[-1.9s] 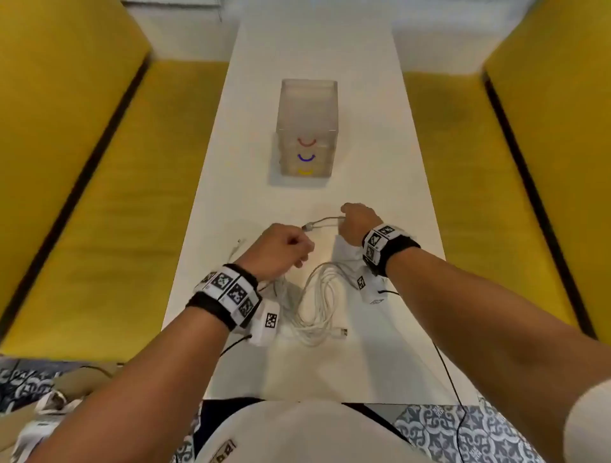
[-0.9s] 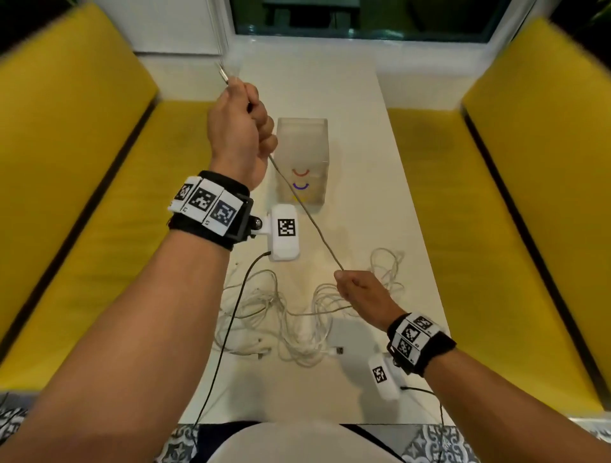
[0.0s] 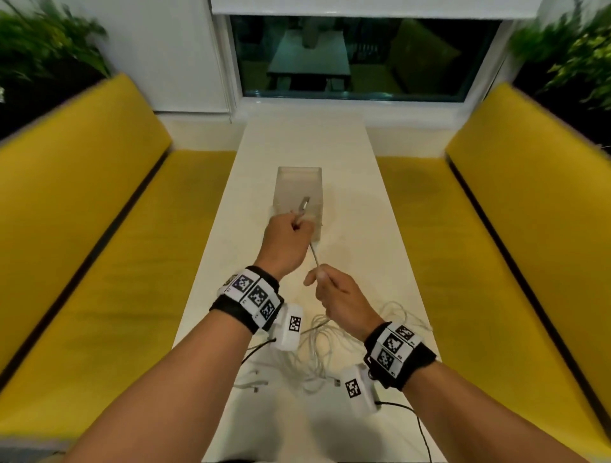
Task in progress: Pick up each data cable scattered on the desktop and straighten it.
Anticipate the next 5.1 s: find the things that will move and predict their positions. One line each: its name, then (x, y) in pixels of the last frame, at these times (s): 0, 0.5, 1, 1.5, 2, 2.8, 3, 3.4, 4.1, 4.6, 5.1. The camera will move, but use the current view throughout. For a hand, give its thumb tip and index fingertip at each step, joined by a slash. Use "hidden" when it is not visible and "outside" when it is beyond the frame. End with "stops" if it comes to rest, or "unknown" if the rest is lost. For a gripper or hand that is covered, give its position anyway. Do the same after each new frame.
grey braided data cable: (314, 256) (305, 270) (310, 295) (320, 250) (293, 212) (308, 267) (313, 283) (323, 270) (322, 282) (326, 281) (316, 287)
white data cable: hidden hidden hidden hidden hidden hidden hidden hidden (370, 322) (387, 315) (347, 292)
left hand: (306, 224)/(298, 238) (280, 154)/(275, 179) (307, 235)/(294, 255) (297, 210)/(306, 229) (238, 151)/(259, 164) (258, 222)/(272, 224) (250, 223)/(264, 223) (253, 225)/(272, 226) (268, 230)/(285, 234) (294, 231)/(307, 241) (309, 239)/(320, 240)
right hand: (320, 270)/(310, 287) (309, 317)/(320, 344) (313, 269)/(319, 291) (305, 296)/(310, 320) (302, 325)/(313, 342) (375, 224)/(369, 219) (355, 241)/(346, 225) (327, 320)/(316, 316) (387, 293)/(394, 296) (413, 317)/(416, 316) (355, 273)/(342, 271)

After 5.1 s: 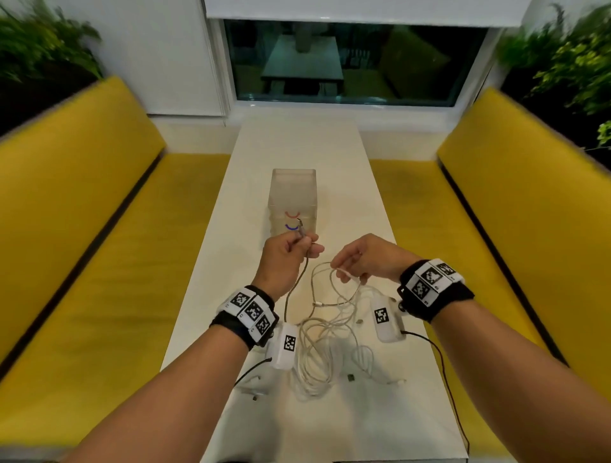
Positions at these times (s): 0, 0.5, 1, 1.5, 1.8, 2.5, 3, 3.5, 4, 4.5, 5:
grey braided data cable: (311, 286) (298, 284) (302, 294) (298, 316) (307, 273) (298, 307) (309, 271) (293, 311) (320, 263) (311, 273) (327, 260)
white data cable: (342, 291) (324, 279) (311, 275) (306, 282) (308, 288) (320, 290) (307, 277) (317, 276) (308, 276) (311, 297) (310, 289)
left hand: (304, 239)/(315, 240) (305, 239)/(315, 244) (300, 224)/(311, 227) (261, 217)/(272, 223) (233, 210)/(248, 212) (314, 229)/(306, 252) (240, 168)/(249, 191) (313, 231)/(300, 251) (291, 210)/(285, 228) (296, 206)/(285, 223) (312, 245)/(297, 259)
right hand: (350, 272)/(336, 270) (309, 248)/(311, 253) (309, 254)/(303, 235) (297, 265)/(307, 253) (315, 285)/(332, 306) (315, 233)/(315, 244) (313, 289)/(320, 313) (320, 261)/(312, 270) (309, 293)/(308, 315) (317, 315)/(324, 328) (317, 283)/(306, 270)

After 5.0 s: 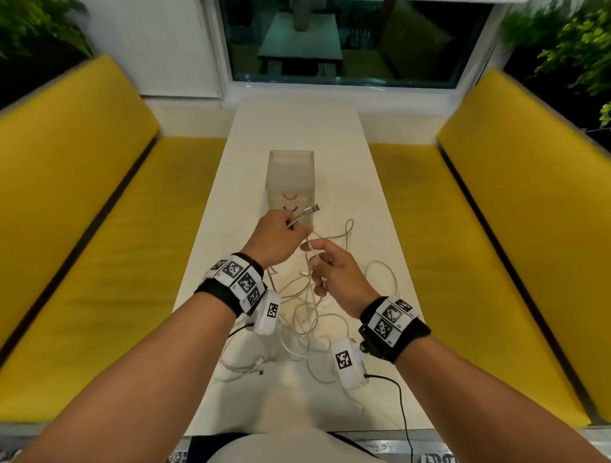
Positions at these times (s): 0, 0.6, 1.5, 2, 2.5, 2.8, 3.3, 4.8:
grey braided data cable: (325, 239) (310, 248) (307, 247) (308, 248) (309, 247) (309, 247) (310, 246) (310, 263)
white data cable: (307, 267) (315, 248) (328, 260) (331, 259) (332, 259) (330, 256) (332, 257) hidden
white data cable: (374, 264) (361, 281) (353, 292) (350, 294) (346, 287) (346, 290) (347, 294) (350, 276)
left hand: (309, 225)/(295, 238) (303, 207)/(288, 228) (272, 204)/(280, 211) (282, 209)/(289, 219) (279, 200)/(288, 208) (281, 203)/(290, 212) (288, 208)/(297, 217) (273, 183)/(284, 200)
right hand: (315, 262)/(303, 250) (330, 251)/(324, 252) (393, 289)/(399, 282) (382, 290)/(385, 287) (366, 262)/(358, 259) (387, 281)/(386, 273) (388, 299)/(393, 300) (319, 231)/(329, 251)

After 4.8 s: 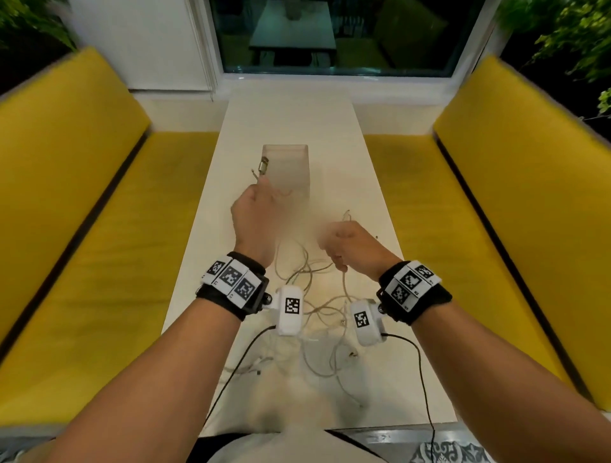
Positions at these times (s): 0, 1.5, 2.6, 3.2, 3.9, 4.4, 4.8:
grey braided data cable: (305, 263) (308, 235) (316, 231) (338, 231) (305, 244) (302, 250) (301, 247)
white data cable: (345, 284) (314, 247) (303, 256) (315, 275) (289, 247) (324, 221) (323, 230)
left hand: (265, 180)/(277, 198) (236, 139)/(228, 149) (285, 169)/(289, 184) (316, 233)/(308, 253) (265, 187)/(271, 206) (279, 190)/(294, 209) (256, 203)/(270, 214)
right hand: (314, 229)/(324, 249) (332, 267)/(347, 291) (309, 287)/(312, 307) (312, 268)/(313, 277) (310, 289)/(313, 260) (326, 215)/(325, 223) (361, 219)/(367, 196)

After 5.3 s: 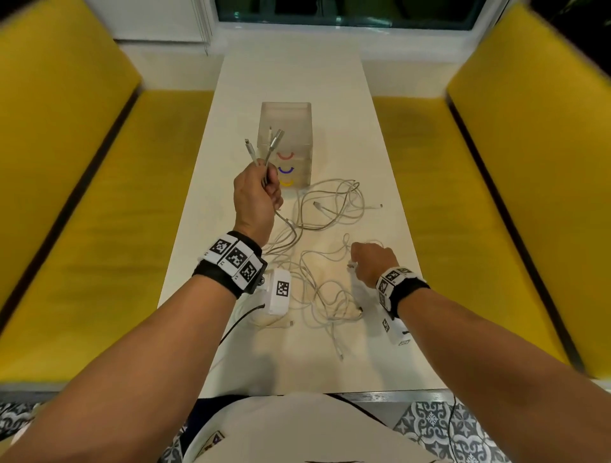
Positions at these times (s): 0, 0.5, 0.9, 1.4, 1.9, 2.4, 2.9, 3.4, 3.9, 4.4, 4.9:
grey braided data cable: (304, 208) (308, 212) (315, 241) (304, 212) (303, 210) (304, 213) (303, 216) (304, 211) (306, 230) (302, 212) (301, 212)
white data cable: (320, 255) (337, 222) (321, 229) (325, 229) (336, 226) (327, 233) (328, 221) (320, 226) (326, 241) (308, 198) (326, 223)
left hand: (262, 173)/(273, 183) (287, 186)/(302, 195) (309, 173)/(313, 197) (247, 130)/(265, 154) (240, 131)/(257, 160) (286, 140)/(291, 170) (297, 154)/(301, 174) (237, 103)/(250, 119) (324, 178)/(314, 188) (265, 127)/(255, 145) (271, 119)/(256, 143)
right hand: (359, 264)/(356, 258) (337, 197)/(336, 206) (314, 186)/(309, 181) (325, 230)/(331, 246) (341, 212)/(334, 223) (330, 203)/(319, 217) (328, 193)/(323, 209) (331, 242)/(337, 264) (323, 192)/(308, 194) (328, 222)/(329, 243) (326, 226)/(325, 249)

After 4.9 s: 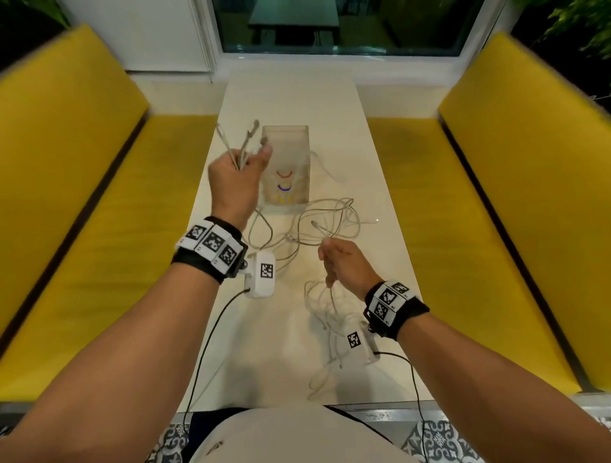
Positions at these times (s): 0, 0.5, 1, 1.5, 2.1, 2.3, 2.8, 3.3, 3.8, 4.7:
grey braided data cable: (299, 225) (298, 227) (296, 229) (295, 227) (299, 226) (299, 229) (300, 220) (302, 234) (306, 250) (297, 235)
white data cable: (320, 234) (324, 229) (318, 199) (327, 239) (336, 249) (337, 252) hidden hidden hidden hidden
white data cable: (329, 310) (329, 310) (329, 310) (329, 310) (336, 310) (337, 311) (322, 292) (316, 263) (315, 269) (322, 265)
left hand: (270, 142)/(257, 163) (323, 218)/(314, 226) (272, 176)/(259, 196) (251, 177)/(244, 196) (266, 186)/(258, 205) (267, 189)/(260, 207) (286, 190)/(279, 209) (291, 194)/(295, 204) (298, 192)/(302, 208) (254, 152)/(252, 175)
right hand: (323, 240)/(322, 261) (316, 244)/(311, 255) (335, 234)/(326, 246) (375, 218)/(377, 200) (346, 341)/(349, 324) (346, 335)/(347, 325) (328, 260)/(310, 258) (316, 193)/(315, 216) (312, 208)/(309, 224) (327, 242)/(328, 259)

